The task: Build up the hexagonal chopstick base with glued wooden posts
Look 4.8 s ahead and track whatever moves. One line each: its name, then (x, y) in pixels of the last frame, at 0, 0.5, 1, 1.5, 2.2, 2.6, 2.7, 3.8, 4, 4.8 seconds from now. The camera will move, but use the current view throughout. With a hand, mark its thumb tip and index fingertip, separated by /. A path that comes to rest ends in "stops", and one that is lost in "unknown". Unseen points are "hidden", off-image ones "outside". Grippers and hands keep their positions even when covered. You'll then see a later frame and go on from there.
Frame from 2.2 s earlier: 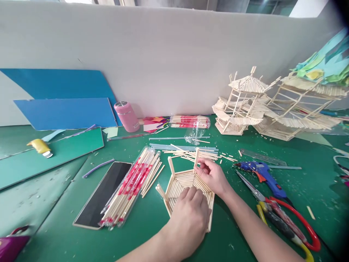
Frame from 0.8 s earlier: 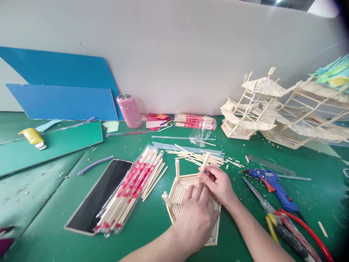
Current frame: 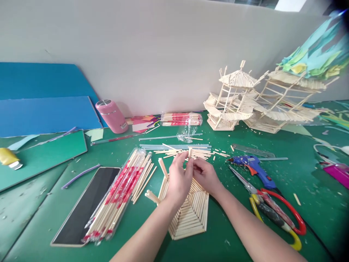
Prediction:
left hand: (191, 159)/(194, 155) (193, 160)/(198, 158) (193, 161)/(198, 160) (194, 161)/(198, 162) (193, 161)/(198, 164) stops

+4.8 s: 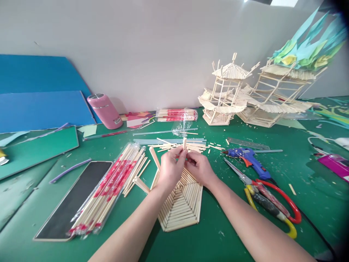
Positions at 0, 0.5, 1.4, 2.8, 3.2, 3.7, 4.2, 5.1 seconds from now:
left hand: (188, 152)/(191, 155) (187, 152)/(191, 155) (217, 222)/(208, 193) (215, 223)/(207, 197) (213, 222)/(206, 197) (197, 246)/(194, 210) (187, 255)/(191, 229) (135, 177)/(131, 180)
right hand: (184, 161)/(185, 165) (184, 160)/(184, 165) (188, 160)/(185, 155) (181, 162)/(180, 163) (193, 152)/(188, 147) (211, 146)/(207, 155) (197, 155)/(197, 152) (194, 158)/(193, 156)

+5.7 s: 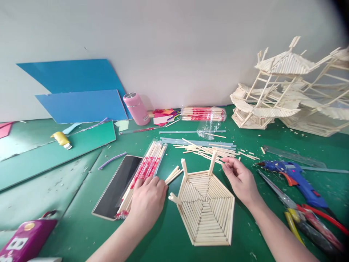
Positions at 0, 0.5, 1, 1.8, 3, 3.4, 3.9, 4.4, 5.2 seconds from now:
pair of short wooden sticks: (165, 182) (154, 172) (172, 183) (212, 206) (216, 211) (218, 211) (217, 209) (222, 209) (218, 208)
single short wooden stick: hidden (171, 193) (171, 193) (171, 193) (171, 193) (171, 193) (165, 187) (215, 211) (215, 206)
left hand: (164, 185)/(162, 194) (149, 183)/(149, 185) unknown
right hand: (224, 166)/(222, 163) (224, 166)/(222, 163) (239, 169)/(230, 168) (213, 196)/(222, 212) (215, 199)/(220, 212) (219, 197)/(216, 207) (218, 196)/(220, 209) (223, 196)/(226, 211) (216, 198)/(225, 210)

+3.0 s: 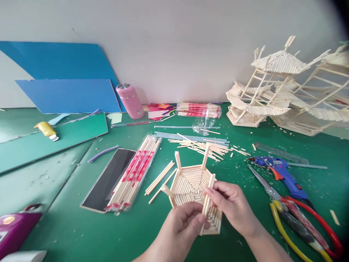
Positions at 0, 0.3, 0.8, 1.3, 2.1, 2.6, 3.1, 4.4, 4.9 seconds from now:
single short wooden stick: (162, 186) (162, 186) (157, 181) (206, 202) (206, 198) (207, 197) (205, 196) (206, 198) (206, 199)
left hand: (205, 217)/(210, 221) (159, 203)/(161, 206) (145, 196)/(143, 205) (202, 225)/(199, 234) (212, 207)/(201, 208) (214, 201)/(216, 213) (212, 200)/(213, 212) (215, 200)/(214, 212) (214, 202)/(218, 218)
right hand: (206, 191)/(210, 204) (210, 190)/(206, 199) (209, 188)/(210, 201) (214, 188)/(216, 202) (207, 190)/(215, 202) (210, 187)/(214, 198) (209, 187)/(215, 199) (208, 191)/(215, 198) (207, 193)/(216, 200)

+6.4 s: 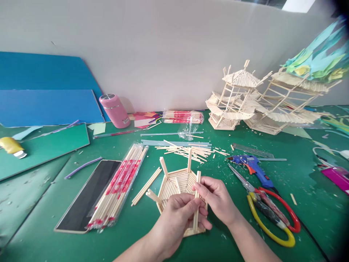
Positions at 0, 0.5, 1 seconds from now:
pair of short wooden sticks: (197, 201) (196, 199) (205, 212)
left hand: (203, 197)/(206, 211) (199, 198)/(205, 205) (207, 215)/(214, 224)
right hand: (196, 183)/(196, 194) (235, 169)/(233, 167) (256, 177)/(258, 172)

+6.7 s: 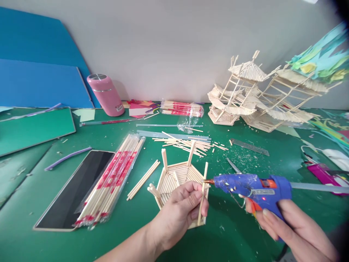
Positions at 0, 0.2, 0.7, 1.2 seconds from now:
pair of short wooden sticks: (203, 194) (204, 197) (203, 200) (205, 201)
blue hot glue gun: hidden (255, 188) (258, 183) (260, 181)
left hand: (202, 191)/(201, 197) (205, 194)/(203, 199) (206, 196)/(203, 200) (207, 197)/(205, 201)

